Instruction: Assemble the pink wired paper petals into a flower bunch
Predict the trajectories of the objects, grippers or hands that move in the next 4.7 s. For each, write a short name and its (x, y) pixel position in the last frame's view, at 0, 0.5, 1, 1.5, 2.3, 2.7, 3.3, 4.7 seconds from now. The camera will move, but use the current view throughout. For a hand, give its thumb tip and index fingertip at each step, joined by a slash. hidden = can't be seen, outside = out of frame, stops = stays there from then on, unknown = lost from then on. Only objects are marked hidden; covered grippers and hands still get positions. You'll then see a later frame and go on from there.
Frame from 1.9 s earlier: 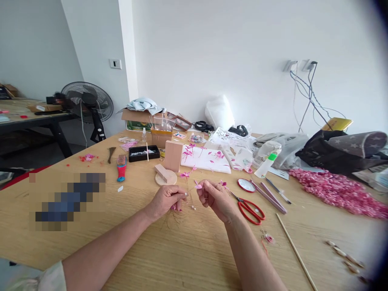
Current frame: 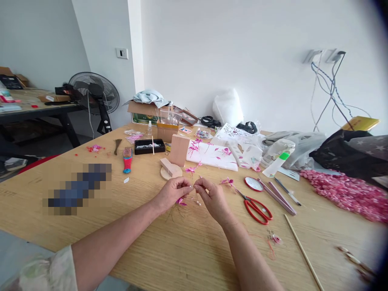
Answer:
left hand: (194, 187)/(190, 190) (193, 187)/(186, 192) (188, 179)/(191, 184) (191, 185)/(194, 187) (190, 187)/(193, 192) (189, 186)/(193, 189) (189, 185)/(189, 192) (186, 188)/(189, 190)
right hand: (196, 186)/(195, 191) (204, 183)/(200, 190) (204, 184)/(201, 189) (199, 185)/(196, 191) (196, 187)/(195, 190) (194, 186)/(196, 191) (193, 187)/(196, 192) (196, 189)/(195, 194)

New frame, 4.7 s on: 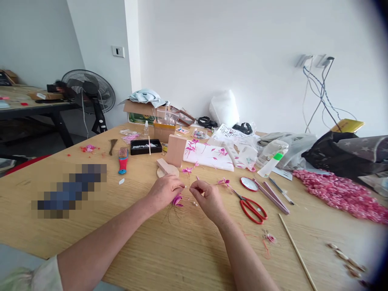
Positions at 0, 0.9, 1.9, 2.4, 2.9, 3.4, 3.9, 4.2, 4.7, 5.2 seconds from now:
left hand: (183, 188)/(185, 191) (188, 189)/(186, 194) (187, 186)/(188, 190) (187, 187)/(190, 190) (191, 185)/(189, 188) (186, 184)/(188, 187) stops
right hand: (192, 189)/(191, 194) (195, 188)/(195, 193) (194, 185)/(194, 187) (191, 187)/(191, 189) (192, 186)/(190, 189) (193, 182)/(193, 191) (190, 184)/(190, 187) stops

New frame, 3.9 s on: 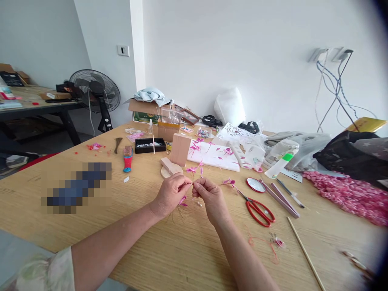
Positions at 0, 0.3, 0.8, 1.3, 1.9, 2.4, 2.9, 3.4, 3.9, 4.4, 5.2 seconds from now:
left hand: (190, 184)/(192, 188) (193, 183)/(192, 187) (193, 183)/(192, 186) (191, 185)/(192, 188) (191, 181)/(192, 185) (193, 184)/(190, 188) stops
right hand: (195, 184)/(194, 187) (195, 183)/(194, 185) (194, 185)/(194, 184) (194, 185)/(195, 185) (195, 184)/(195, 186) (197, 183)/(199, 185) (198, 183)/(199, 187) (194, 185)/(195, 188) (195, 184)/(197, 188) (198, 184)/(202, 189) (203, 183)/(204, 186)

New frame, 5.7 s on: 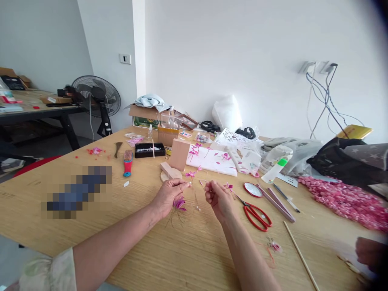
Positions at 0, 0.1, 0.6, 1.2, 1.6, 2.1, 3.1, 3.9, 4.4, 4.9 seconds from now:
thin wire stem with pink petal: (190, 184) (190, 185) (192, 184) (190, 183) (184, 184) (203, 182) hidden hidden hidden hidden
pink wired paper petal sprig: (229, 187) (229, 187) (229, 187) (229, 187) (229, 187) (229, 187) (234, 188) (201, 178) (194, 176) (197, 180)
left hand: (191, 184)/(191, 188) (190, 184)/(191, 188) (193, 186)/(193, 190) (190, 184)/(188, 188) (187, 181)/(182, 184) (207, 183)/(202, 184) (210, 184)/(213, 185) (202, 180)/(200, 176) (191, 177)/(188, 176) (195, 191)/(207, 182)
right hand: (210, 181)/(207, 185) (199, 186)/(198, 191) (186, 191)/(186, 195) (188, 190)/(189, 195) (185, 195)/(188, 198) (229, 181)/(226, 182) (236, 187)/(231, 187) (210, 182)/(209, 177) (195, 187)/(196, 191) (202, 189)/(200, 193)

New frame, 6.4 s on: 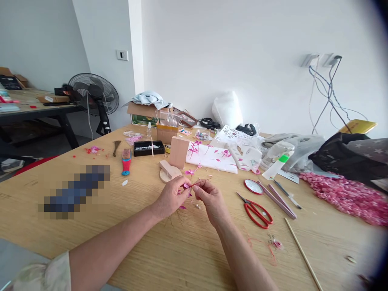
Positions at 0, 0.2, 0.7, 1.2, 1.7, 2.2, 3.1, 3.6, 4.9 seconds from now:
right hand: (194, 186)/(194, 188) (193, 185)/(194, 189) (198, 185)/(197, 186) (194, 189)/(191, 192) (208, 182)/(206, 182) (210, 181)/(214, 178) (194, 186)/(194, 187) (201, 186)/(197, 183) (197, 188)/(195, 188)

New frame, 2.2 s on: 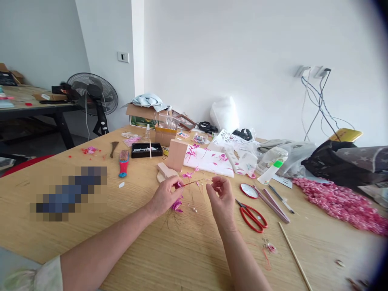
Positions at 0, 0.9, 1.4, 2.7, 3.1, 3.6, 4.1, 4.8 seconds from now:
pink wired paper petal sprig: (180, 186) (184, 190) (184, 188) (185, 192) (185, 194) (185, 198) (185, 191) (184, 187)
left hand: (183, 188)/(184, 189) (190, 190)/(192, 189) (186, 189)/(189, 190) (186, 192)/(187, 196) (186, 194)/(184, 199) (187, 196)/(182, 201) (186, 192)/(186, 196) (187, 188)/(185, 192)
right hand: (207, 184)/(211, 181) (191, 189)/(192, 190) (198, 189)/(194, 186) (194, 192)/(192, 191) (194, 192)/(192, 198) (195, 196)/(194, 199) (213, 187)/(210, 184) (197, 188)/(197, 193)

